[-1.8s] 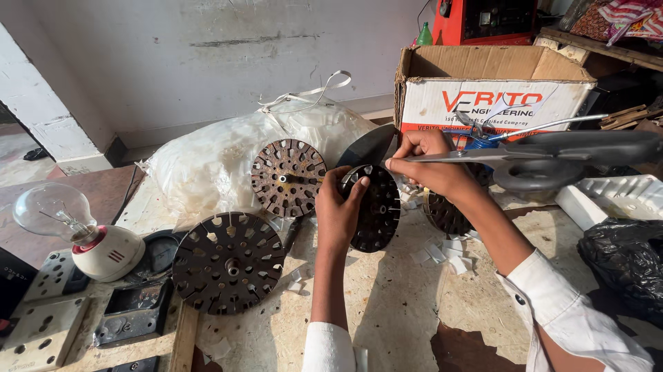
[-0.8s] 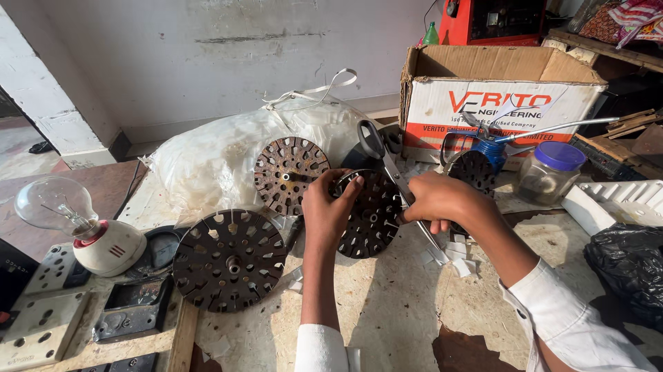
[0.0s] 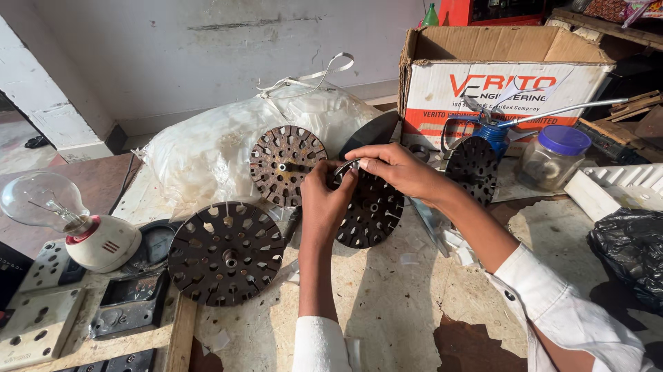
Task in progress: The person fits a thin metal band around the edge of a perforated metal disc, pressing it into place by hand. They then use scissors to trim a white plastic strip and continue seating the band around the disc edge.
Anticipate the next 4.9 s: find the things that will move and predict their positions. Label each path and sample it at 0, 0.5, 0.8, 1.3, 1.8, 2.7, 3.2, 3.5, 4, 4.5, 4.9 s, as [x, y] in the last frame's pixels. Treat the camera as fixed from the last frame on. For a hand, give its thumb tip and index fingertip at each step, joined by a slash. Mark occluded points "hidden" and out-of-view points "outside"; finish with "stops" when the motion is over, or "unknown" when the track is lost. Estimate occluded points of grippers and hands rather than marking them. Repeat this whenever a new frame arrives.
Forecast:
small white plastic strip: hidden hidden hidden hidden hidden hidden hidden hidden hidden [381, 157] [363, 161]
left hand: [352, 171]/[343, 169] [356, 167]/[343, 166] [328, 159]/[337, 169] [330, 163]/[339, 170] [334, 158]/[342, 165] [357, 164]/[339, 164] [342, 157]/[332, 168] [342, 153]/[322, 162] [344, 156]/[326, 162] [373, 171]/[371, 159] [357, 158]/[355, 158]
right hand: [359, 164]/[344, 157] [362, 169]/[348, 161] [357, 177]/[346, 154] [357, 173]/[353, 149] [358, 169]/[356, 151] [361, 159]/[353, 158] [395, 205]/[402, 177] [420, 243]/[436, 229] [417, 262]/[407, 249] [385, 154]/[380, 148] [370, 174]/[360, 155]

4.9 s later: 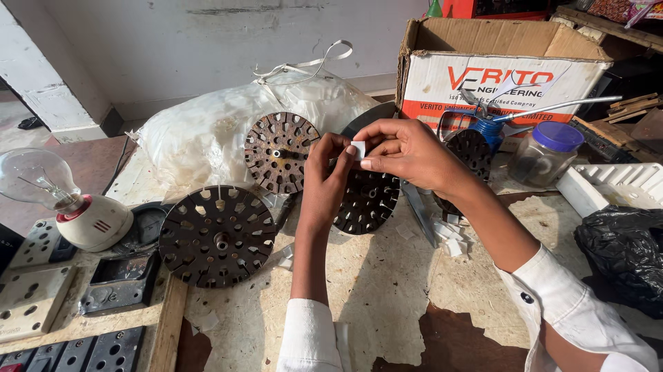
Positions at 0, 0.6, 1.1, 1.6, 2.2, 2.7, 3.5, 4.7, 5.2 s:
left hand: [352, 147]/[350, 148] [347, 145]/[347, 144] [342, 145]/[343, 146] [341, 144]/[340, 148] [340, 156]/[339, 134] [339, 152]/[345, 149] [353, 157]/[358, 154] [356, 156]/[340, 149] [364, 152]/[351, 147]
right hand: [364, 163]/[356, 144] [359, 169]/[352, 140] [359, 172]/[346, 141] [358, 173]/[343, 140] [367, 143]/[372, 139] [363, 156]/[368, 158] [371, 146]/[378, 146] [352, 183]/[356, 149] [349, 181]/[356, 151]

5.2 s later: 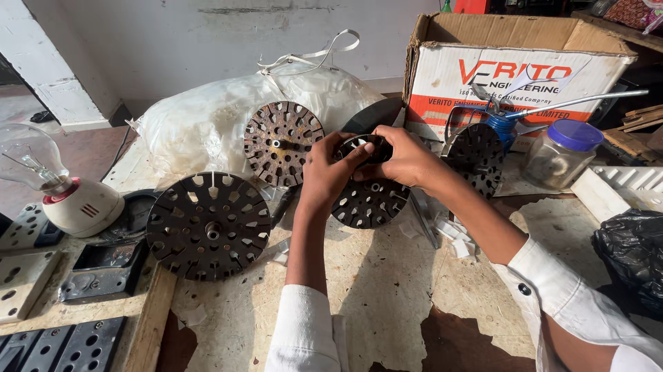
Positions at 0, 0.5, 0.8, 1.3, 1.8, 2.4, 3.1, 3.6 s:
left hand: [368, 148]/[356, 144] [363, 142]/[348, 140] [347, 135]/[350, 133] [352, 145]/[346, 144] [347, 144]/[340, 146] [349, 141]/[340, 142] [334, 137]/[346, 140] [356, 145]/[351, 140]
right hand: [352, 178]/[361, 148] [348, 179]/[357, 146] [348, 176]/[359, 152] [357, 139]/[354, 149] [352, 137]/[352, 140] [353, 136]/[358, 140] [361, 140]/[361, 151] [360, 139]/[354, 147]

